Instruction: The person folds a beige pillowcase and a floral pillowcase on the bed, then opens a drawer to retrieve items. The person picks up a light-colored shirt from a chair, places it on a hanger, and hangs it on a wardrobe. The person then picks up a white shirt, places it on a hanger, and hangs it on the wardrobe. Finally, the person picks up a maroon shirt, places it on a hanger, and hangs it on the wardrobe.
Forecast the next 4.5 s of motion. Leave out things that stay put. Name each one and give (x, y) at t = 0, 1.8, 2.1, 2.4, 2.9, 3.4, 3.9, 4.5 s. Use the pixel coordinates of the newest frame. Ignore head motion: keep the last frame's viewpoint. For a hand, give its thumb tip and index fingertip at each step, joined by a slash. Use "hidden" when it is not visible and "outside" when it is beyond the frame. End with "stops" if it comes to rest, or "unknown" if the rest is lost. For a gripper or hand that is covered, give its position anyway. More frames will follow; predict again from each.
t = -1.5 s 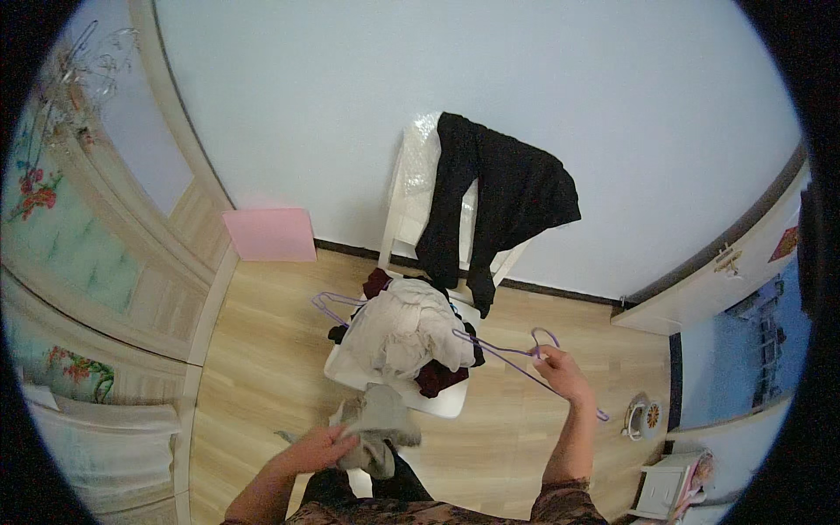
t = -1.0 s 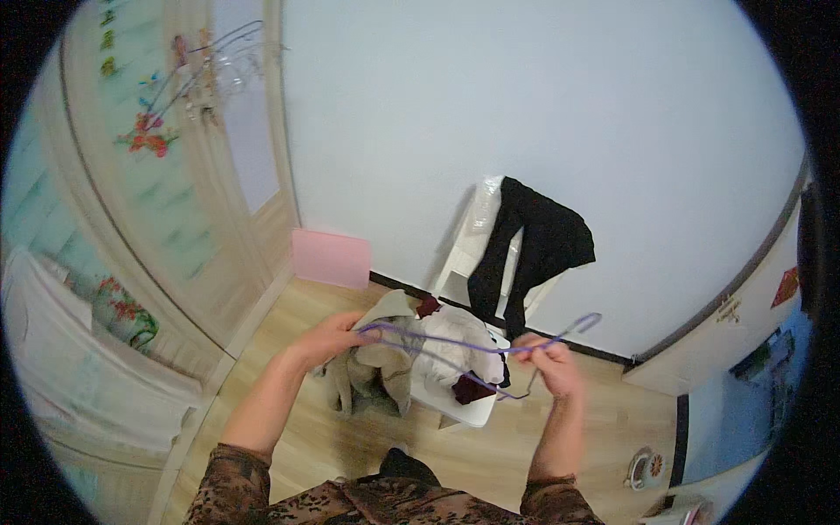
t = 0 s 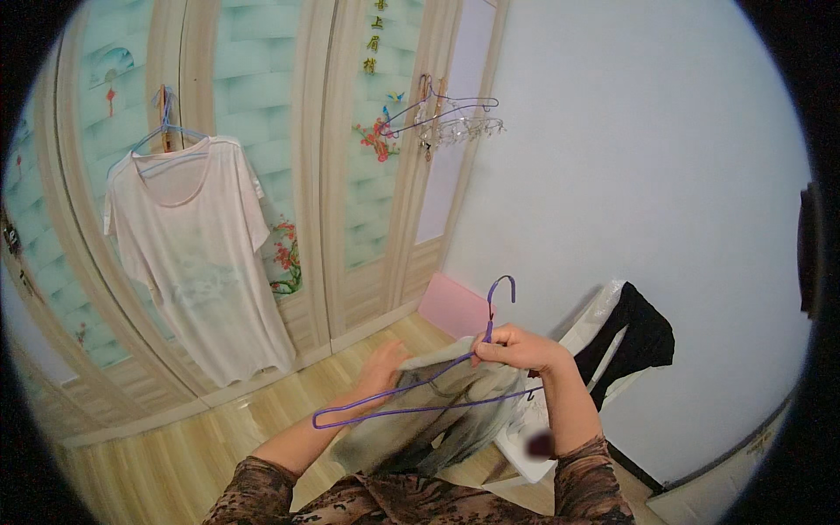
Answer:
gray-green button-up shirt: (427, 413) (443, 393) (434, 387) (398, 383) (402, 360) (394, 348) (403, 338) (443, 356)
dark purple hanger: (446, 381) (493, 354) (485, 350) (474, 337) (423, 304) (416, 286) (466, 266) (512, 288)
left hand: (399, 369)/(410, 353) (423, 349)/(420, 334) (417, 334)/(409, 327) (397, 308)/(393, 299) (336, 278)/(339, 267) (337, 279)/(345, 263) (347, 272)/(346, 247) (296, 266)/(305, 268)
right hand: (476, 349)/(472, 363) (494, 332)/(491, 339) (503, 313)/(491, 343) (479, 366)/(476, 362) (529, 308)/(531, 301) (471, 393)/(467, 380) (516, 262)/(515, 256) (549, 288)/(544, 282)

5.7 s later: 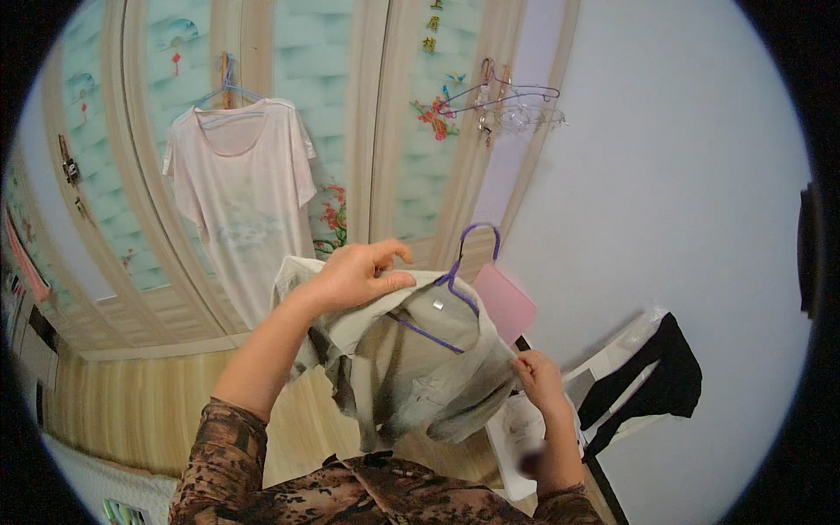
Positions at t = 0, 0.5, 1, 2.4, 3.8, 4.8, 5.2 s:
gray-green button-up shirt: (413, 361) (365, 342) (269, 318) (174, 257) (100, 254) (247, 202) (267, 184)
dark purple hanger: (440, 302) (391, 289) (275, 260) (164, 223) (93, 223) (255, 122) (277, 104)
pale pink T-shirt: (247, 203) (247, 203) (247, 203) (148, 188) (90, 199) (91, 211) (91, 211)
light blue hanger: (228, 100) (228, 100) (228, 100) (122, 140) (68, 164) stops
left hand: (410, 277)/(401, 266) (320, 268)/(313, 265) (219, 239)/(206, 236) (119, 207)/(110, 209) (65, 215)/(60, 218) (152, 126)/(151, 132) (177, 105)/(174, 113)
right hand: (515, 362)/(519, 356) (416, 314)/(438, 288) (315, 206)/(316, 204) (145, 124)/(149, 123) (88, 160)/(92, 153) (250, 110)/(262, 117) (279, 92)/(290, 99)

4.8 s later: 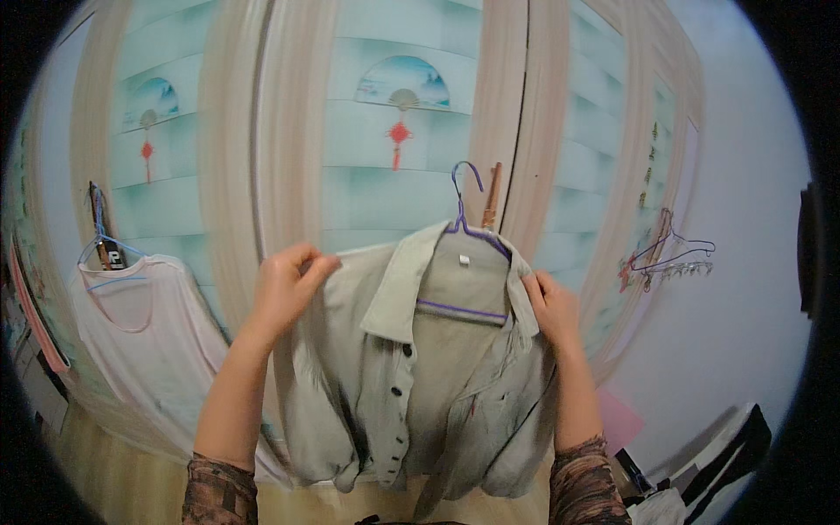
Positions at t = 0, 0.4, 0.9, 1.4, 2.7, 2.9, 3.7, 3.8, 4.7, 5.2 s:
gray-green button-up shirt: (427, 361) (450, 336) (437, 347) (457, 344) (428, 373) stops
dark purple hanger: (462, 262) (481, 237) (482, 245) (482, 245) hidden hidden hidden hidden hidden hidden
white sheer garment: (656, 508) (656, 508) (656, 508) (656, 508) (656, 508) (656, 508) (651, 518) (646, 524) (665, 522) outside
left hand: (333, 262)/(322, 269) (386, 229)/(373, 243) (332, 366)/(327, 361) (312, 432)/(305, 435) (538, 515)/(534, 517) (588, 508)/(582, 510) (618, 523)/(612, 524) (623, 521)/(615, 523) outside (642, 493)/(643, 493)
right hand: (530, 277)/(536, 287) (547, 247)/(549, 255) (549, 325)/(552, 325) (533, 504)/(536, 507) outside outside outside outside outside unknown

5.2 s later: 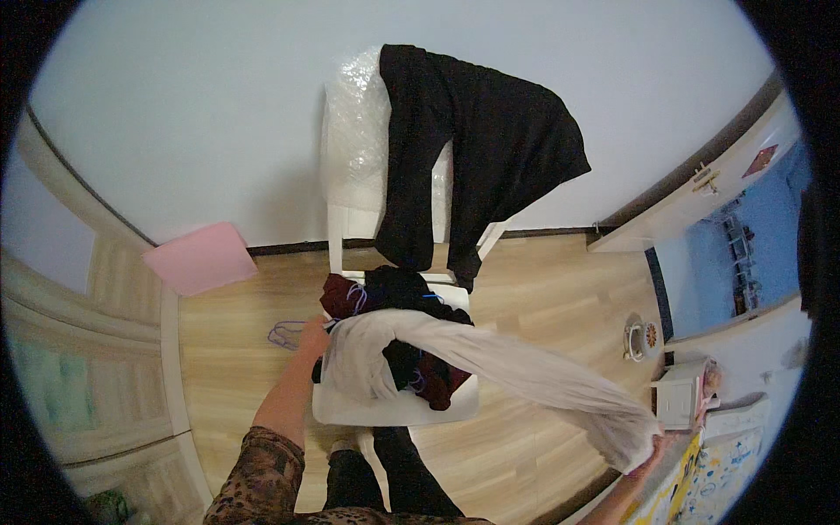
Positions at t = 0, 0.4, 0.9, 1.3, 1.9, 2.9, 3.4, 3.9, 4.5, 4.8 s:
white sheer garment: (479, 352) (486, 397) (524, 403) (602, 467) hidden outside outside outside outside hidden
light purple hanger: (295, 337) (299, 348) (321, 360) (293, 419) (285, 400) hidden hidden outside outside hidden
small black garment: (400, 361) (400, 361) (400, 361) (400, 361) (400, 361) (400, 361) (400, 361) (339, 450) (278, 471) outside
left hand: (322, 329)/(325, 320) (327, 334)/(328, 323) (358, 356)/(350, 354) (325, 388)/(317, 391) (243, 405)/(249, 418) (104, 505)/(102, 487) (389, 458)/(375, 435) (418, 486)/(415, 457) (153, 468)/(168, 462) unknown
right hand: (656, 438)/(650, 422) (682, 442)/(680, 425) (642, 438)/(640, 423) unknown

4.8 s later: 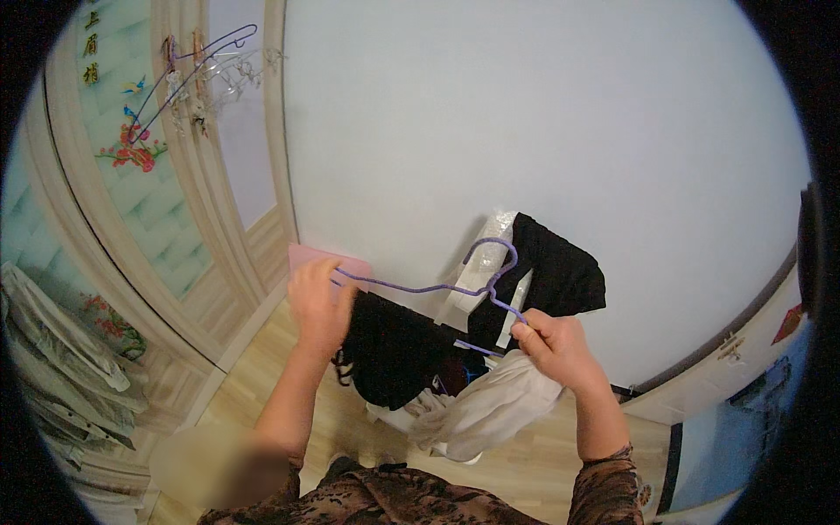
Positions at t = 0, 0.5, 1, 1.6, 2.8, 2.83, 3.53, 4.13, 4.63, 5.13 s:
white sheer garment: (492, 400) (477, 365) (426, 383) (412, 296) (301, 390) (290, 387) (248, 455) (149, 501) (80, 451) hidden
light purple hanger: (453, 304) (410, 292) (427, 326) (430, 343) (262, 380) (258, 384) (176, 398) (81, 426) hidden hidden
small black garment: (391, 352) (374, 375) (377, 404) (387, 451) (212, 495) (209, 498) (175, 522) hidden hidden hidden
left hand: (359, 279)/(343, 269) (399, 279)/(381, 288) (420, 319)/(399, 326) (413, 358)/(396, 366) (256, 399)/(258, 417) (255, 402)/(260, 418) (161, 394)/(161, 422) unknown
right hand: (514, 327)/(523, 334) (517, 299)/(529, 294) (468, 318)/(459, 316) (456, 204)/(450, 200) (272, 334)/(283, 332) (266, 325)/(276, 326) (277, 388)/(268, 369) (155, 407)/(155, 387) (64, 357)/(57, 344) unknown

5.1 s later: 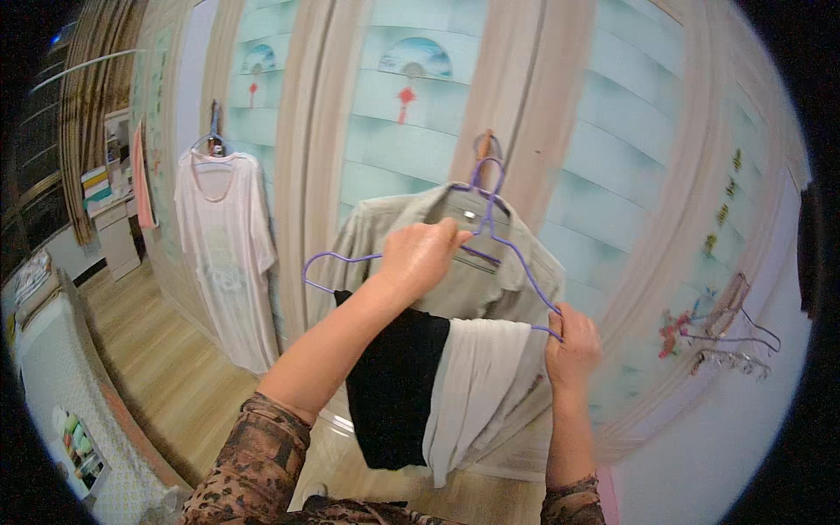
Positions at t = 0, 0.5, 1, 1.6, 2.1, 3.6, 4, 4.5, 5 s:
white sheer garment: (475, 387) (322, 312) (234, 261) (204, 215) (194, 218) hidden hidden hidden hidden
light purple hanger: (453, 278) (309, 226) (228, 194) (205, 154) (208, 160) hidden hidden hidden hidden
small black garment: (394, 387) (263, 304) (193, 267) (176, 216) (174, 213) hidden hidden hidden hidden
left hand: (465, 236)/(443, 239) (306, 189)/(297, 193) (228, 169)/(225, 171) (210, 130)/(208, 138) (210, 148)/(209, 138) outside outside outside outside
right hand: (553, 315)/(561, 306) (398, 252)/(403, 242) (299, 216)/(282, 191) (247, 161)/(237, 145) (241, 185)/(235, 165) outside outside unknown

